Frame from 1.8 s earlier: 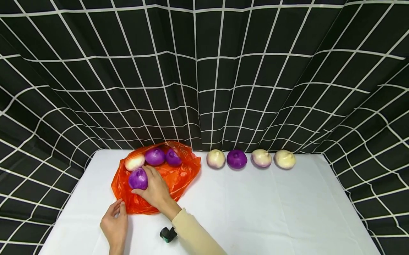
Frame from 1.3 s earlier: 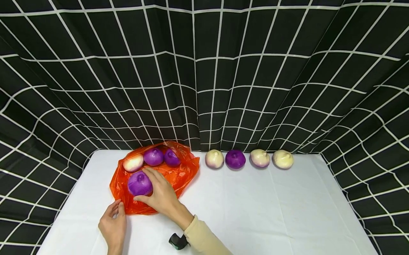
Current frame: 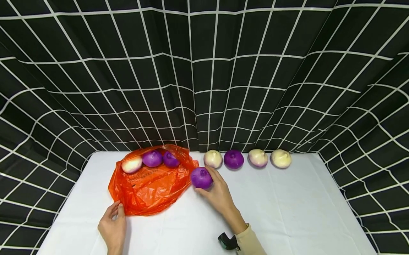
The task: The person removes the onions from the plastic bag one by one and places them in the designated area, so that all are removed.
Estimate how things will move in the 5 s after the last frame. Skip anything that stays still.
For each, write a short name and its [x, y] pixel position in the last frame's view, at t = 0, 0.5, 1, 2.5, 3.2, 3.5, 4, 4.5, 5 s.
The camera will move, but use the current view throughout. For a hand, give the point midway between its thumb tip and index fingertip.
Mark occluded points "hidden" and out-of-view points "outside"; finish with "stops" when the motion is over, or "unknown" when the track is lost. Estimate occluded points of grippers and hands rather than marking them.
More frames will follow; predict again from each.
purple onion: [201, 178] [212, 181] stops
purple onion: [171, 159] [171, 159] [171, 159] [169, 158] [166, 166] [164, 171] [181, 172] [201, 171] [219, 169]
right hand: [204, 178] [214, 180] [218, 179] [174, 160] [170, 164] [168, 170] [184, 172] [204, 171] [223, 170]

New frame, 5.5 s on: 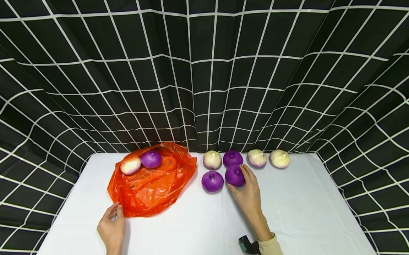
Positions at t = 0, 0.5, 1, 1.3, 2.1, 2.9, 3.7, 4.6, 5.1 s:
purple onion: [151, 159] [151, 159] [151, 159] [151, 159] [151, 159] [149, 157] [147, 164] [160, 173] [176, 178]
right hand: [238, 176] [237, 181] [235, 179] [222, 173] [162, 164] [154, 156] [151, 162] [162, 173] [179, 178]

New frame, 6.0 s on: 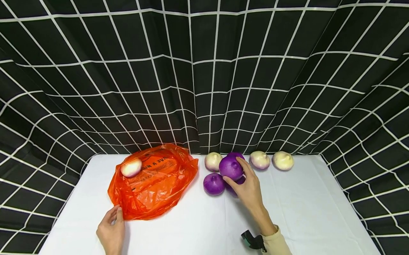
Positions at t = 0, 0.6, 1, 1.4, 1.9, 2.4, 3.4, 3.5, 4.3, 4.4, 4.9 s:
purple onion: [231, 167] [261, 175] [260, 183] stops
right hand: [234, 168] [265, 175] [265, 182] [266, 183] [266, 177] [240, 165] [159, 167] [157, 166] [134, 170] [135, 169] [140, 169]

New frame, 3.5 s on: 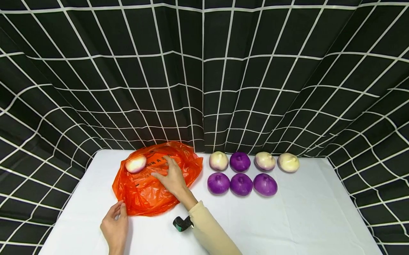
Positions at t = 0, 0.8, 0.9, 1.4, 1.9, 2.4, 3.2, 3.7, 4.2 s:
white onion: [135, 164] [134, 164] [135, 164] [142, 165] [146, 172] [175, 175] [217, 176] [256, 175] [287, 181]
right hand: [162, 164] [139, 166] [139, 166] [145, 166] [150, 171] [180, 175] [223, 177] [264, 177] [295, 183]

